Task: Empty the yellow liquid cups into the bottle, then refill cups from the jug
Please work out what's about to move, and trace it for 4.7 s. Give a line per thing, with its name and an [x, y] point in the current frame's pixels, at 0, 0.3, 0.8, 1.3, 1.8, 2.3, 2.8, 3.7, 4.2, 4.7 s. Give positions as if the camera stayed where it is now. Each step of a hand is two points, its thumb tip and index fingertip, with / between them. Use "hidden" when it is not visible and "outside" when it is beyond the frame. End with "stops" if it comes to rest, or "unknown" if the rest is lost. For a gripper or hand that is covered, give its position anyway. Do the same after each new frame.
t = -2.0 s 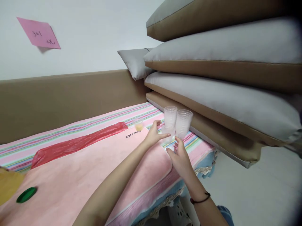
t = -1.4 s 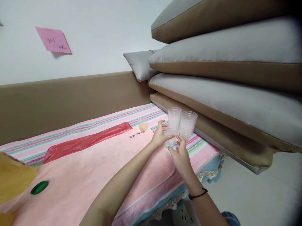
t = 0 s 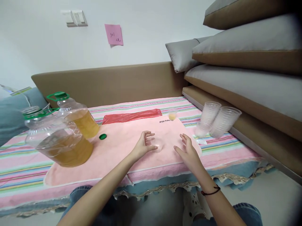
large uncapped jug of yellow liquid: [59, 139] [59, 139] [59, 139] [59, 139] [59, 139] [56, 148] [57, 146] [159, 188] [181, 186] [186, 191]
left hand: [159, 148]/[151, 134] [157, 147]/[148, 133] [152, 150]/[148, 136] [103, 139]/[102, 133] [8, 157]/[15, 153] [24, 158]/[41, 149] [15, 160]/[37, 148] [134, 211]/[147, 152] [165, 208]/[172, 170] [163, 198]/[176, 166]
right hand: [175, 145]/[181, 134] [174, 146]/[179, 134] [172, 146]/[178, 134] [165, 148]/[172, 133] [92, 164]/[97, 142] [44, 162]/[74, 127] [41, 160]/[76, 126] [158, 190]/[174, 144] [189, 192]/[191, 154] [191, 189]/[191, 155]

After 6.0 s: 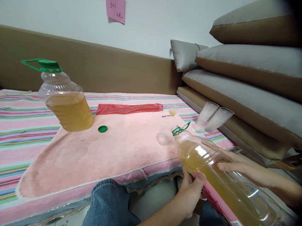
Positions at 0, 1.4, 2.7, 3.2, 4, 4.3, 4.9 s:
large uncapped jug of yellow liquid: [224, 179] [218, 176] [217, 173] [217, 174] [217, 173] [217, 172] [198, 168]
left hand: [200, 170]/[196, 160] [196, 168]/[197, 166] [194, 167]/[196, 165] [194, 166]/[196, 165] [195, 166]/[196, 166] [197, 163]/[193, 160] [194, 175]/[175, 141]
right hand: [213, 162]/[198, 142] [209, 159]/[194, 148] [209, 158]/[194, 146] [208, 158]/[193, 148] [208, 156]/[195, 148] [208, 155]/[196, 144] unknown

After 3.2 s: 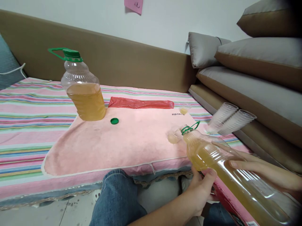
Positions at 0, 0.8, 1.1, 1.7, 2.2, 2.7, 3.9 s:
large uncapped jug of yellow liquid: [235, 178] [235, 177] [234, 176] [215, 167] [146, 136] [93, 122] [83, 119]
left hand: [211, 166]/[209, 166] [212, 166]/[208, 166] [214, 164]/[206, 160] [216, 175]/[191, 138] [111, 165]/[118, 123] [37, 139]/[46, 129] [74, 131]/[49, 126]

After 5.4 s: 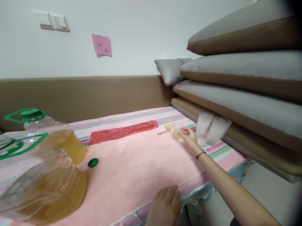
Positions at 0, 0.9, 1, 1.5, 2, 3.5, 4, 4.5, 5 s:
clear plastic cup: hidden hidden hidden hidden [201, 139] [167, 161] [166, 165] stops
clear plastic cup: hidden hidden hidden hidden [201, 136] [140, 163] [161, 169] [203, 142] [201, 142]
right hand: [178, 132]/[182, 129] [176, 131]/[179, 128] [176, 131]/[179, 127] [196, 138]/[197, 132] [199, 135]/[208, 131] [168, 165]/[173, 148] [168, 179]/[168, 157] [199, 140]/[203, 137] [200, 140]/[204, 138]

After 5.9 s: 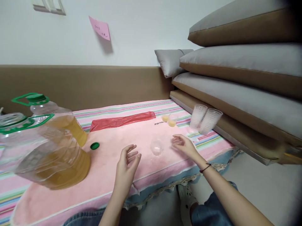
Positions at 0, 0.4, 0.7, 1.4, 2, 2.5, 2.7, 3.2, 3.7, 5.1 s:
large uncapped jug of yellow liquid: [47, 156] [47, 156] [47, 156] [56, 163] [58, 163] [123, 168] [162, 184] [205, 198] [211, 202] [209, 197]
left hand: [140, 153]/[134, 147] [123, 159]/[119, 153] [97, 167]/[94, 161] [9, 192]/[20, 183] outside/[20, 179] outside/[97, 158] outside/[135, 159] outside/[186, 176] [196, 223]/[188, 172] [188, 200]/[191, 182]
right hand: [173, 143]/[175, 137] [156, 154]/[156, 145] [159, 154]/[161, 139] [48, 190]/[68, 149] [26, 194]/[69, 140] [104, 210]/[134, 137] [165, 213]/[170, 144] [213, 203]/[207, 158] [205, 193]/[197, 156] [193, 176]/[189, 150]

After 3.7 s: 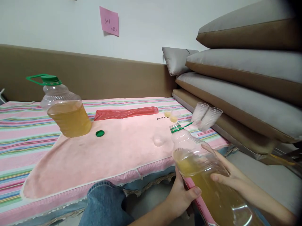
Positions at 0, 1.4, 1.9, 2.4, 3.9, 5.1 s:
large uncapped jug of yellow liquid: [212, 179] [209, 177] [207, 176] [208, 174] [206, 173] [205, 172]
left hand: [202, 191]/[192, 157] [193, 176]/[192, 167] [191, 175]/[191, 168] [191, 174]/[191, 168] [189, 173]/[192, 169] [188, 172]/[192, 168]
right hand: [208, 170]/[201, 144] [198, 158]/[192, 140] [195, 158]/[187, 143] [197, 156]/[189, 143] [196, 156]/[190, 143] [194, 155]/[187, 143]

